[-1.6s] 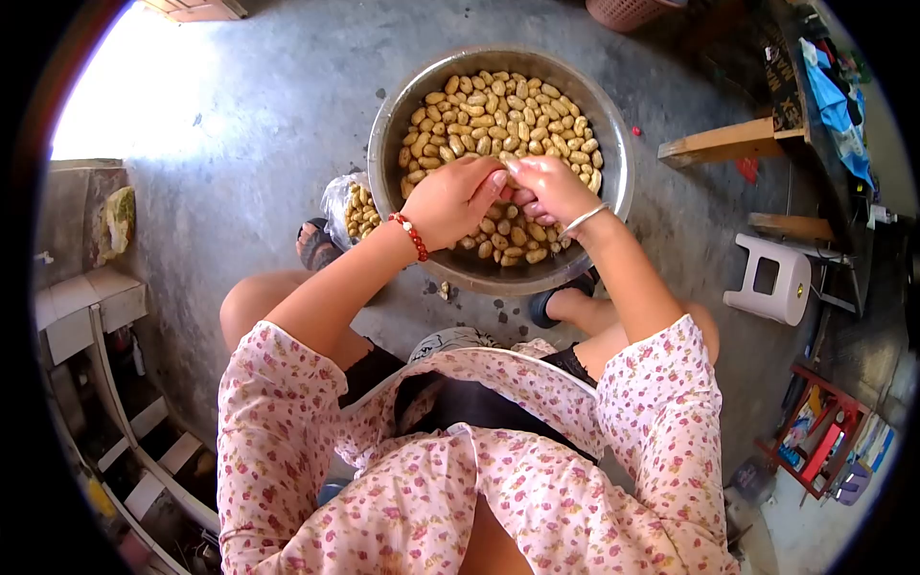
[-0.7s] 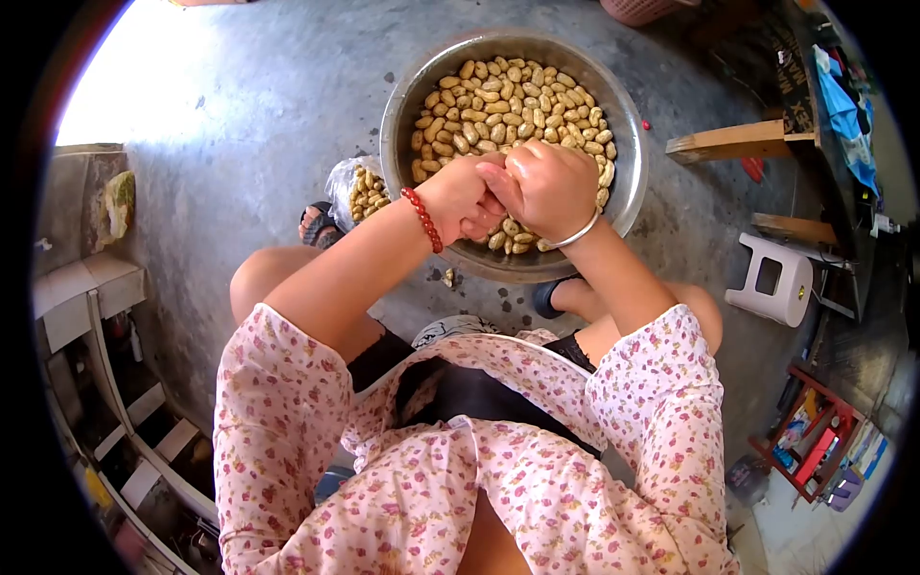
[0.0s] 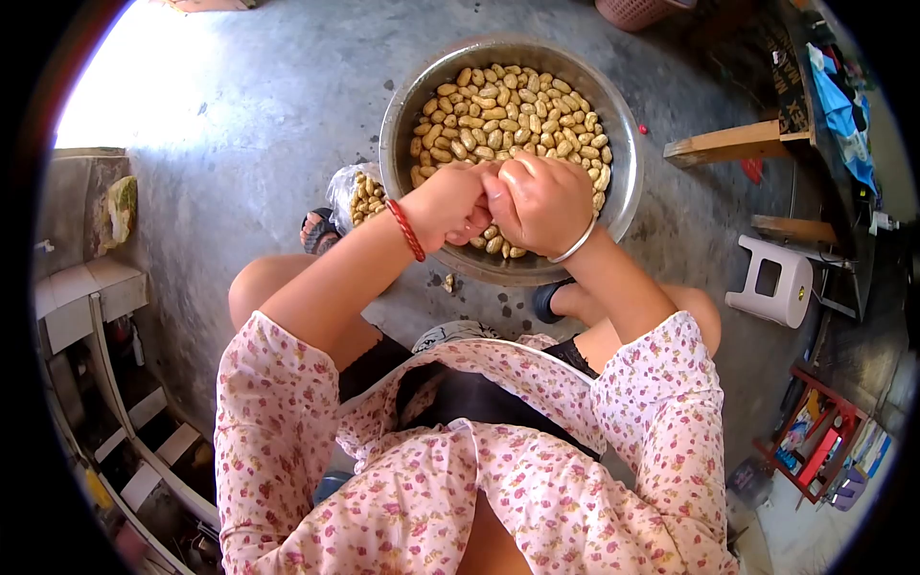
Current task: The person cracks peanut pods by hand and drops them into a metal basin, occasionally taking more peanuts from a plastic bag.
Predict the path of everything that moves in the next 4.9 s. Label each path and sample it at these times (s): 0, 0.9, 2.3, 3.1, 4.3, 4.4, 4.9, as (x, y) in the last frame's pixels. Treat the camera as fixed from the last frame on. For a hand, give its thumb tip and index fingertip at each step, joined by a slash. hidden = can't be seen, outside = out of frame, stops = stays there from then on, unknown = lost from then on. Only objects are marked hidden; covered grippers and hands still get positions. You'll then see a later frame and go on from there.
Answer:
handful of peanut pods: hidden hidden (515, 170) hidden hidden hidden (490, 184)
left hand: (495, 158)/(498, 195) (488, 193)/(479, 193) (508, 156)/(492, 170) (510, 141)/(500, 175) (488, 207)/(487, 207) (477, 201)/(480, 192) (502, 145)/(510, 170)
right hand: (496, 169)/(508, 180) (540, 201)/(538, 195) (513, 138)/(523, 180) (516, 144)/(511, 183) (529, 211)/(526, 205) (538, 203)/(532, 195) (503, 182)/(508, 172)

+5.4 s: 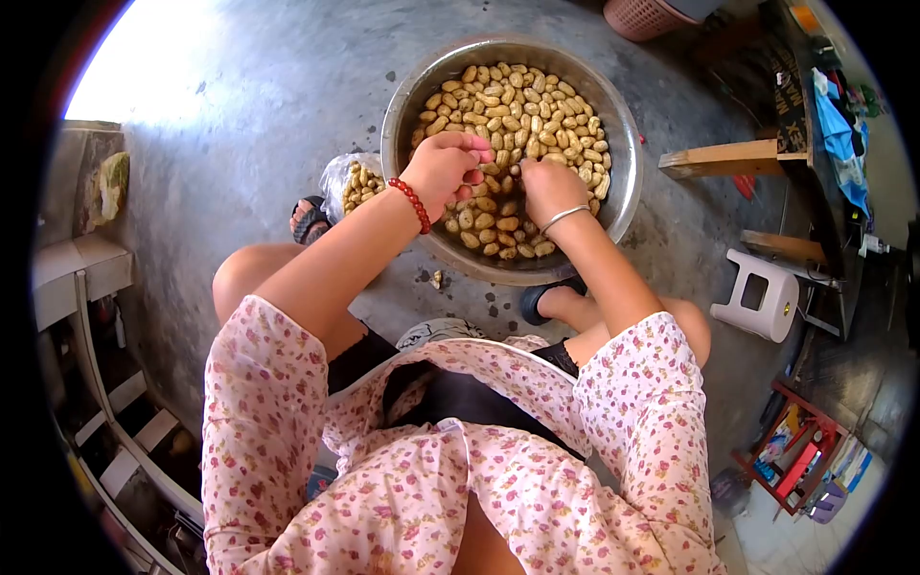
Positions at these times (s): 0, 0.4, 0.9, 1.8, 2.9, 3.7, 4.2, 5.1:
handful of peanut pods: (476, 160) (503, 173) hidden hidden (517, 194) (511, 194) (517, 194) (516, 140)
left hand: (480, 150)/(488, 148) (496, 150)/(485, 159) (499, 150)/(504, 195) (536, 156)/(511, 169) (512, 150)/(517, 194) (515, 158)/(536, 187) (520, 138)/(538, 166) (518, 109)/(528, 141)
right hand: (529, 194)/(528, 189) (502, 174)/(508, 197) (508, 144)/(519, 176) (535, 131)/(530, 179) (524, 155)/(516, 161) (541, 122)/(505, 154) (544, 127)/(508, 131) (531, 125)/(509, 112)

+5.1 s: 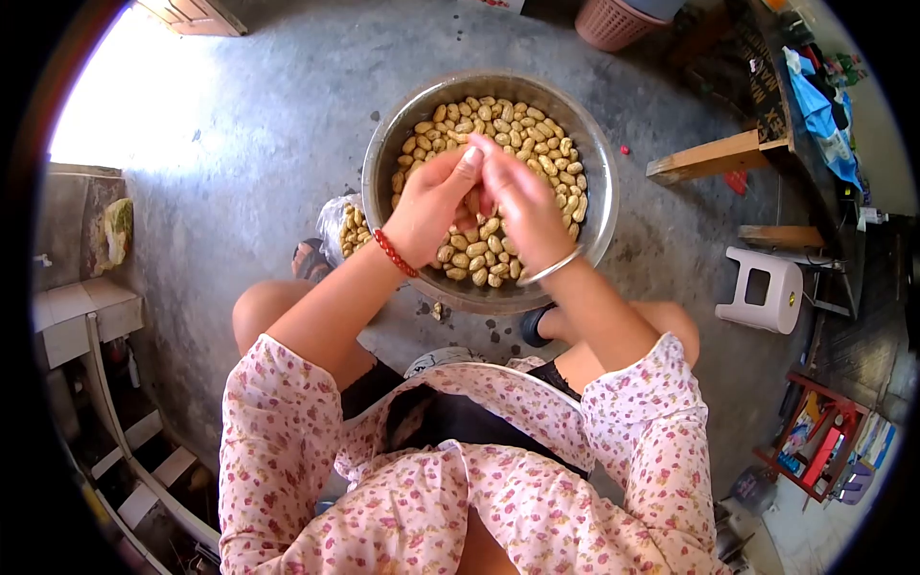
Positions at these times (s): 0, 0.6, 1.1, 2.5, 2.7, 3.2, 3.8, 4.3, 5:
handful of peanut pods: (476, 180) (461, 209) (452, 227) hidden hidden hidden (485, 201) (472, 196) (320, 181)
left hand: (473, 150)/(487, 179) (469, 241)/(471, 232) (457, 197)/(469, 202) (497, 208)/(466, 218) (480, 186)/(472, 224) (458, 230)/(461, 217) (465, 193)/(478, 199) (475, 196)/(476, 185) (309, 157)/(321, 156)
right hand: (487, 164)/(469, 152) (519, 247)/(515, 239) (491, 213)/(496, 234) (488, 189)/(477, 227) (479, 185)/(484, 232) (509, 236)/(517, 229) (500, 182)/(497, 213) (491, 186)/(480, 218) (496, 217)/(519, 226)

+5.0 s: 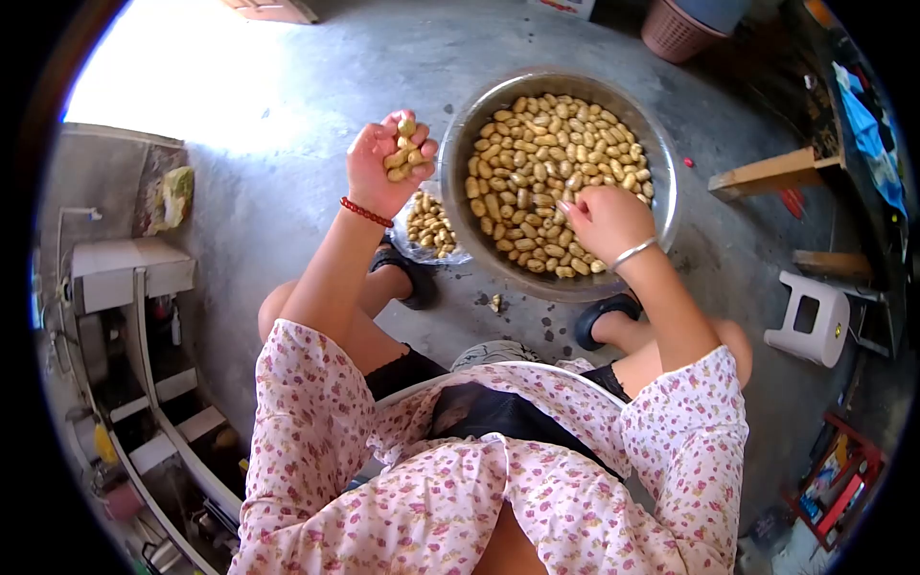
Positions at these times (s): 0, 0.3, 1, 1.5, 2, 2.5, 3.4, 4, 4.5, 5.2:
handful of peanut pods: (404, 151) (402, 235) hidden hidden hidden hidden hidden hidden hidden hidden
left hand: (395, 127)/(407, 128) (393, 226)/(401, 221) (394, 155)/(392, 150) (532, 252)/(538, 242) (542, 218)/(548, 214) (550, 190)/(550, 218) (530, 230)/(530, 225) (563, 169)/(561, 199) (542, 175)/(541, 207) (526, 151)/(560, 160)
right hand: (569, 205)/(589, 216) (549, 201)/(569, 212) (589, 235)/(599, 228) (565, 246)/(562, 240) (572, 184)/(562, 203) (564, 177)/(565, 206) (575, 244)/(573, 236) (566, 161)/(571, 175) (541, 178)/(552, 196) (588, 180)/(585, 187)

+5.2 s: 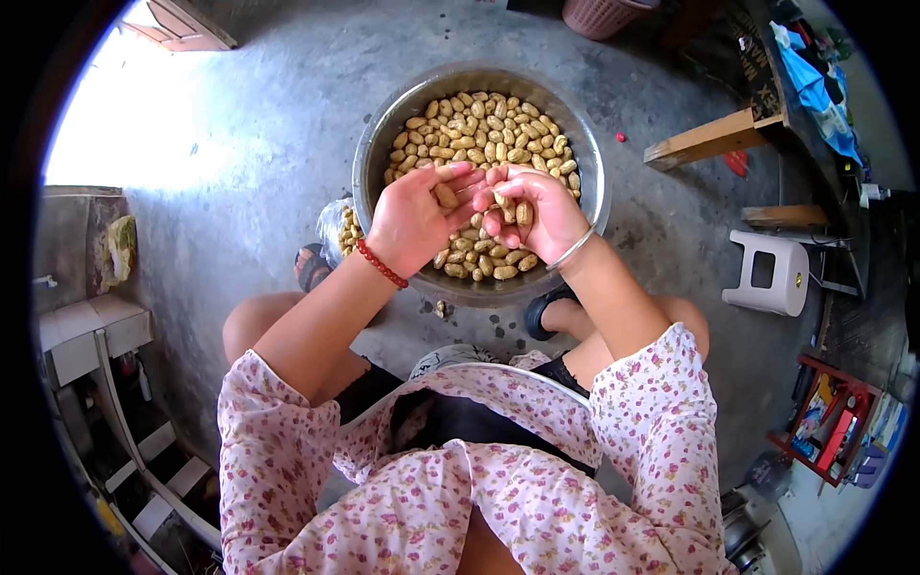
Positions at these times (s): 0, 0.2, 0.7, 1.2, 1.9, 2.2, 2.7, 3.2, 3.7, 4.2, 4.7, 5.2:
handful of peanut pods: (503, 208) (460, 193) (467, 192) (465, 191) hidden hidden hidden hidden hidden (468, 212) (300, 200) hidden
left hand: (434, 163)/(472, 166) (446, 174)/(473, 159) (458, 171)/(460, 196) (432, 147)/(476, 149) (448, 150)/(485, 142) (457, 149)/(489, 144) (450, 142)/(486, 127) (502, 199)/(495, 214) (480, 221)/(489, 218) (481, 196)/(479, 209) (306, 178)/(310, 177) (311, 232)/(327, 237)
right hand: (501, 185)/(499, 193) (465, 190)/(473, 191) (466, 163)/(476, 210) (481, 148)/(449, 146) (448, 163)/(453, 117) (456, 149)/(461, 113) (469, 129)/(478, 100) (608, 98)/(572, 100) (554, 144)/(551, 148) (540, 148)/(542, 153) (518, 159)/(522, 163) (506, 167)/(513, 170)

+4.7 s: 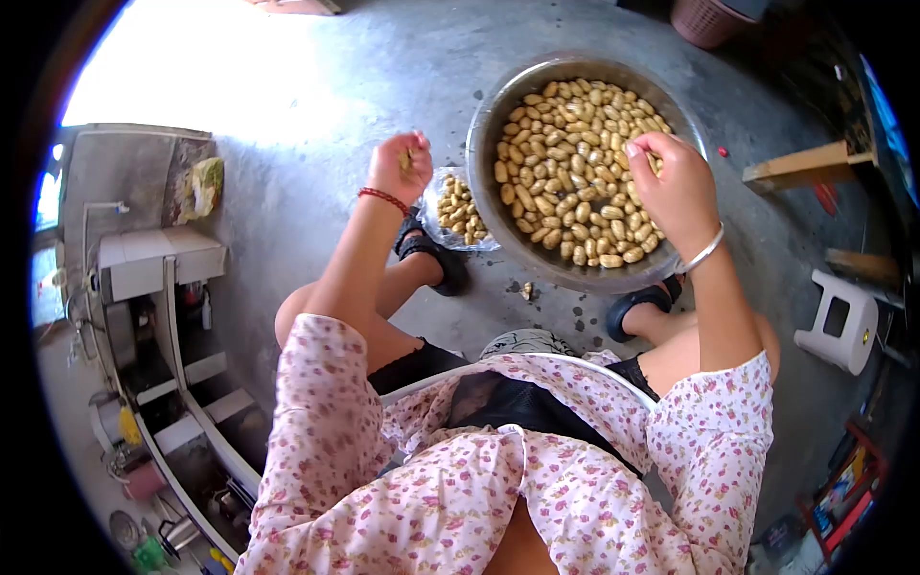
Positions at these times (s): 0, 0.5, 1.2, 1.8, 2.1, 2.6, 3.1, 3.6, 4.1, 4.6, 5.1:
handful of peanut pods: hidden hidden hidden (592, 200) (571, 187) (579, 169) (579, 172) (578, 175) (578, 179) (574, 203) (607, 182)
left hand: (416, 136)/(420, 136) (411, 193)/(426, 200) (551, 189)/(561, 184) (579, 178)/(572, 193) (565, 168)/(563, 200) (560, 157)/(571, 181) (573, 167)/(573, 203) (571, 150)/(561, 171) (570, 135)/(572, 156) (563, 196)/(567, 195) (580, 164)/(580, 163)
right hand: (636, 147)/(638, 152) (621, 154)/(627, 159) (617, 210)/(606, 196) (587, 163)/(583, 203) (584, 158)/(579, 197) (585, 163)/(584, 164) (585, 157)/(577, 176) (574, 133)/(573, 180) (585, 241)/(598, 221) (590, 204)/(598, 212) (602, 151)/(591, 172)

